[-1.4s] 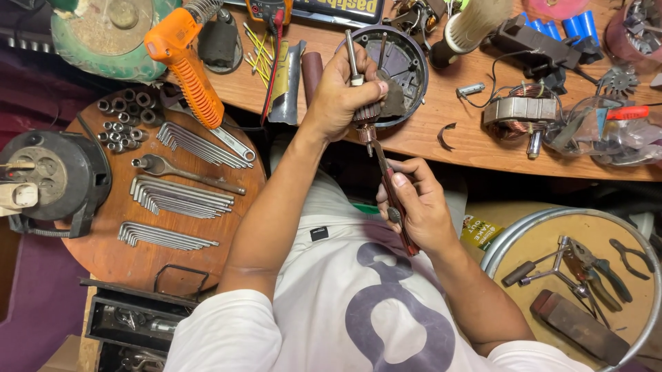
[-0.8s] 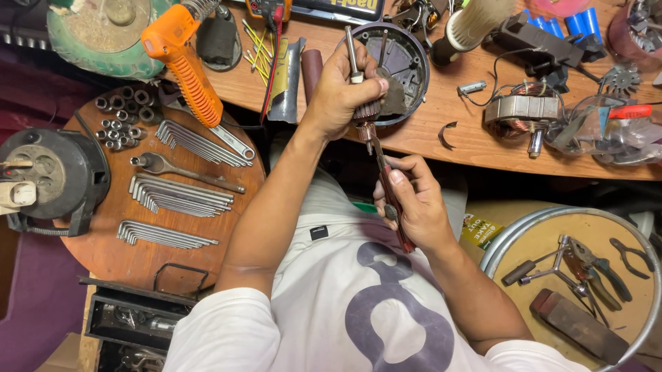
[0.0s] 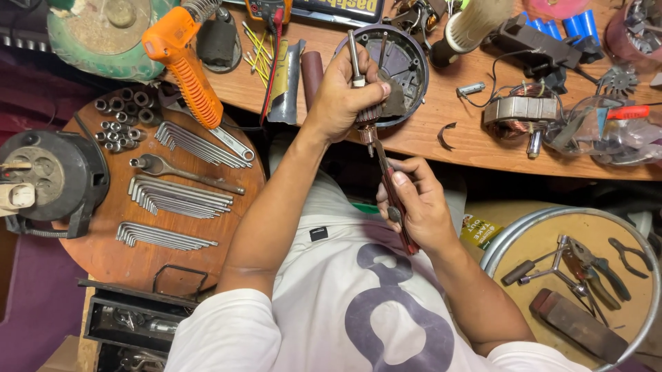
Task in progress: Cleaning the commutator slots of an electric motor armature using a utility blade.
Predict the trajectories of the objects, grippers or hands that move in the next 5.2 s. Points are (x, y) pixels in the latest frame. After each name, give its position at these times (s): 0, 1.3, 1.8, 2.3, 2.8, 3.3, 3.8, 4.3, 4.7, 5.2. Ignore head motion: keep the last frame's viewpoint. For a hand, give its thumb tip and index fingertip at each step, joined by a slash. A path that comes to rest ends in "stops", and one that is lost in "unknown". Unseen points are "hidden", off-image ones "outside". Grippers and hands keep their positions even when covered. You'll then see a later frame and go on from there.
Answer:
red utility knife: (394, 202) (416, 204) (429, 194) (458, 199) (439, 170) (443, 167) (437, 169) (429, 176) (435, 175) (440, 170)
left hand: (388, 87)/(362, 69) (379, 85)/(354, 68) (388, 84)/(365, 66) (392, 74)/(361, 63) (381, 71)/(356, 63) (379, 74)/(352, 63) (381, 77)/(355, 65) stops
right hand: (397, 175)/(394, 173) (432, 183)/(419, 172) (440, 175)/(434, 161) (436, 209)/(437, 145) (406, 148)/(418, 115) (406, 141)/(409, 126) (398, 141)/(403, 132) (391, 143)/(394, 135) (394, 143)/(397, 139) (398, 140)/(403, 135)

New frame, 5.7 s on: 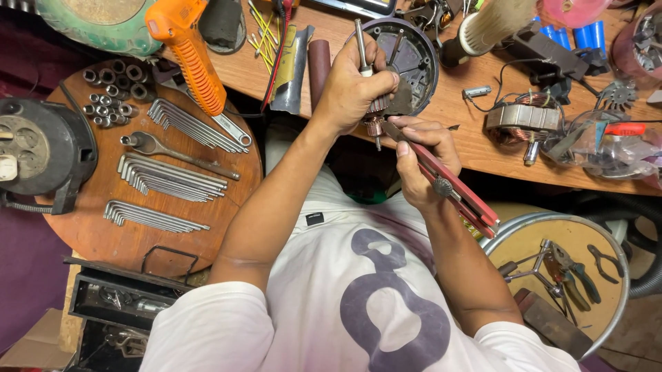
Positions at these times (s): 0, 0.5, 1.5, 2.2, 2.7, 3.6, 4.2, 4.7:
red utility knife: (440, 177) (433, 181) (446, 180) (434, 183) (456, 185) (438, 179) (455, 181) (441, 178)
right hand: (404, 142)/(408, 136) (397, 145)/(402, 140) (410, 146)/(416, 137) (401, 146)/(404, 137) (407, 154)/(410, 149) (402, 143)/(407, 136) (418, 148)/(421, 140) (404, 143)/(410, 135)

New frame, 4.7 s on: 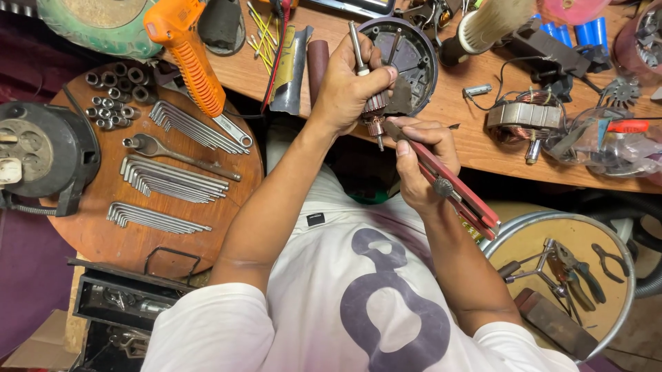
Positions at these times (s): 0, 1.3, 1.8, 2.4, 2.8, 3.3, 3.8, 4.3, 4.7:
red utility knife: (440, 178) (456, 174) (442, 179) (432, 183) (452, 183) (432, 182) (419, 193) (450, 173) (438, 181)
right hand: (403, 143)/(408, 135) (423, 144)/(428, 134) (407, 148)/(412, 139) (397, 145)/(399, 138) (412, 149)/(417, 144) (395, 144)/(401, 139) (389, 147)/(392, 143) (414, 142)/(419, 134) (405, 146)/(409, 137)

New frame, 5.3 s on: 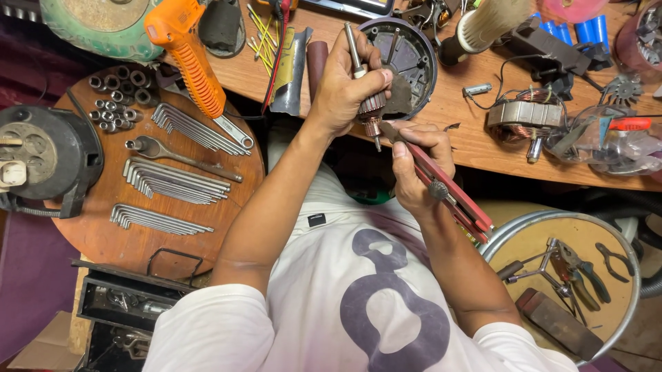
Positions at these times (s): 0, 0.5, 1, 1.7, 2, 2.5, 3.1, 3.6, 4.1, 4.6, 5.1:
red utility knife: (434, 179) (432, 181) (456, 177) (437, 177) (438, 178) (442, 181) (457, 171) (443, 182) (434, 183) stops
right hand: (401, 145)/(405, 136) (399, 144)/(405, 137) (413, 145)/(416, 139) (400, 143)/(404, 134) (399, 143)/(401, 136) (400, 144)/(402, 140) (421, 142)/(425, 133) (409, 147)/(412, 141) (402, 146)/(405, 137) stops

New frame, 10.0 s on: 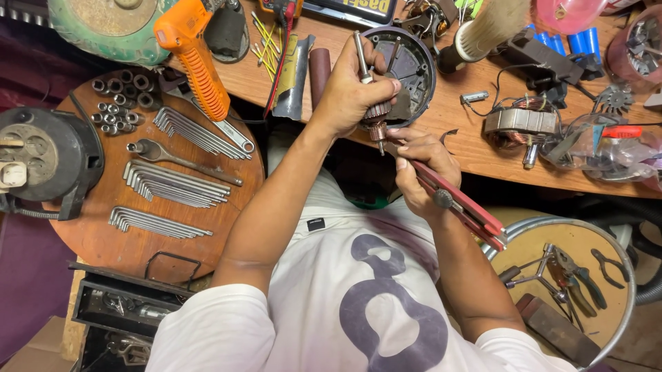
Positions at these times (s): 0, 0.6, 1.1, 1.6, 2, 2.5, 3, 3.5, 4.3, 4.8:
red utility knife: (445, 191) (439, 184) (435, 188) (434, 185) (433, 186) (434, 186) (437, 191) (440, 192) (457, 175) (450, 184)
left hand: (398, 83)/(374, 60) (393, 85)/(367, 63) (393, 85)/(366, 64) (394, 86)/(369, 64) (394, 85)/(369, 64) (394, 88)/(370, 65) (393, 86)/(369, 65) (394, 90)/(367, 65) (390, 96)/(367, 59) (395, 91)/(373, 53)
right hand: (401, 155)/(402, 155) (402, 151)/(406, 145) (399, 150)/(401, 147) (398, 149)/(400, 145) (399, 149)/(400, 146) (398, 149)/(400, 145) (399, 153)/(400, 151) (398, 156)/(399, 155) (426, 148)/(429, 138) (418, 153)/(424, 145)

